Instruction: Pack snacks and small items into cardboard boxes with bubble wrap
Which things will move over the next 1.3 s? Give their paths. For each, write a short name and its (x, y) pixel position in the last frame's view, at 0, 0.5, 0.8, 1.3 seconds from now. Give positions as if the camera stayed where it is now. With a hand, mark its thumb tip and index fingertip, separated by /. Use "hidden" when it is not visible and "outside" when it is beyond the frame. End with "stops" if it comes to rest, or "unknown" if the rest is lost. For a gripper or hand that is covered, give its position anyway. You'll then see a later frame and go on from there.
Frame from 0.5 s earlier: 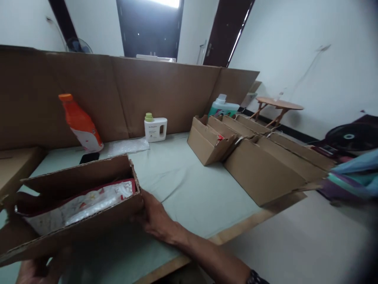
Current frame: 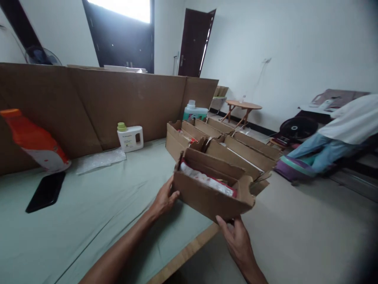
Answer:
open cardboard box with red-and-white snack bag: (211, 186) (214, 181) (213, 175) (213, 175)
left hand: (177, 193)/(174, 177) (199, 201)/(191, 176) (200, 201)/(195, 178) (167, 250)/(173, 231)
right hand: (216, 216)/(218, 213) (218, 224)/(223, 209) (217, 219)/(219, 206) (185, 228)/(179, 219)

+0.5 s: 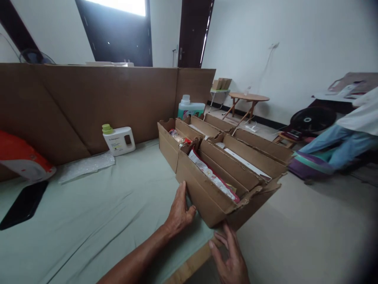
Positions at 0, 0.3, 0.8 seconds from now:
left hand: (193, 211)/(184, 182) (194, 211)/(189, 183) (146, 280)/(156, 253)
right hand: (215, 241)/(222, 221) (213, 235)/(217, 217) (172, 247)/(167, 235)

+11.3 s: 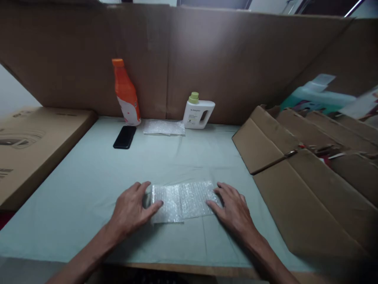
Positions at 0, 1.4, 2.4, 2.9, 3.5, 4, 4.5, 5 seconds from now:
folded bubble wrap sheet: (182, 201) (159, 196) (160, 122) (165, 130) stops
small bubble wrap piece: hidden hidden hidden hidden hidden (192, 146) (185, 123) (185, 123)
left hand: (159, 199)/(153, 184) (129, 191)/(130, 182) (151, 128)/(134, 113) (166, 176)/(168, 167) (170, 186)/(176, 178) (186, 145)/(192, 126) (193, 162)/(196, 151) (237, 175)/(247, 166)
right hand: (210, 198)/(212, 194) (177, 200)/(173, 189) (181, 126)/(188, 115) (257, 121)/(248, 122) (288, 125)/(291, 128) (312, 151)/(296, 143) (377, 180)/(366, 176) outside

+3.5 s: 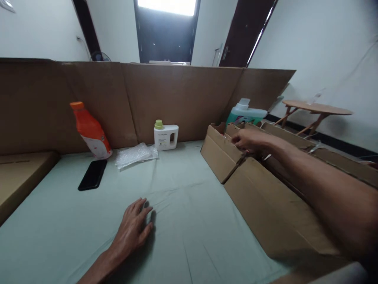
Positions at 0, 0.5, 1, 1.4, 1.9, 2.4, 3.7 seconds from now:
small bubble wrap piece: hidden (154, 173) (149, 149) stops
left hand: (146, 219)/(150, 207) (150, 172)/(151, 155) (165, 185)/(166, 173) (199, 192)/(204, 181) (199, 200)/(203, 193) (196, 209)/(200, 203) (153, 214)/(152, 203)
right hand: (228, 138)/(231, 140) (233, 165)/(224, 159) (291, 169)/(286, 166) (297, 165)/(305, 165) (281, 164)/(284, 161) (279, 163)/(282, 159) (260, 121)/(261, 119)

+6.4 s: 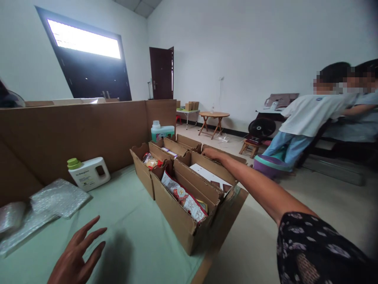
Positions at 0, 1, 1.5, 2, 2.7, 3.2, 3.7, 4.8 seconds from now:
open cardboard box with red-and-white snack bag: (184, 207) (184, 207) (184, 207) (184, 207) (184, 207) (184, 207) (184, 207) (178, 199)
rectangular bubble wrap sheet: hidden (105, 246) (108, 251) (77, 257) outside (29, 184) (41, 188) (36, 188)
folded bubble wrap piece: hidden hidden hidden (111, 132) (12, 212) stops
left hand: (103, 243)/(108, 230) (89, 243)/(86, 241) (92, 250)/(90, 240) (55, 274)/(73, 247) outside (23, 195)/(12, 181) (44, 200)/(42, 188) outside
right hand: (195, 154)/(196, 151) (176, 136)/(178, 133) unknown

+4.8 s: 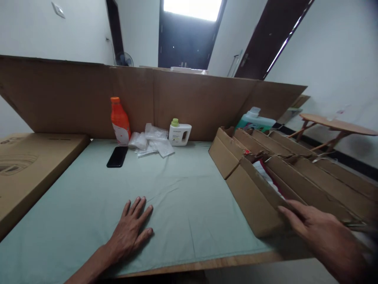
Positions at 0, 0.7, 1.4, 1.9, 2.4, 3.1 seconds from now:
open cardboard box with red-and-white snack bag: (275, 197) (165, 209) (166, 180) (165, 179) (165, 179) (152, 174)
rectangular bubble wrap sheet: (156, 133) (156, 133) (156, 133) (156, 131) (202, 161) (208, 181)
left hand: (148, 230)/(152, 207) (128, 231)/(126, 216) (136, 193)/(136, 184) unknown
right hand: (279, 207)/(278, 207) (205, 235)/(203, 209) (186, 186)/(181, 183) (167, 139)/(161, 140) (214, 172)/(209, 164) (181, 190)/(179, 174)

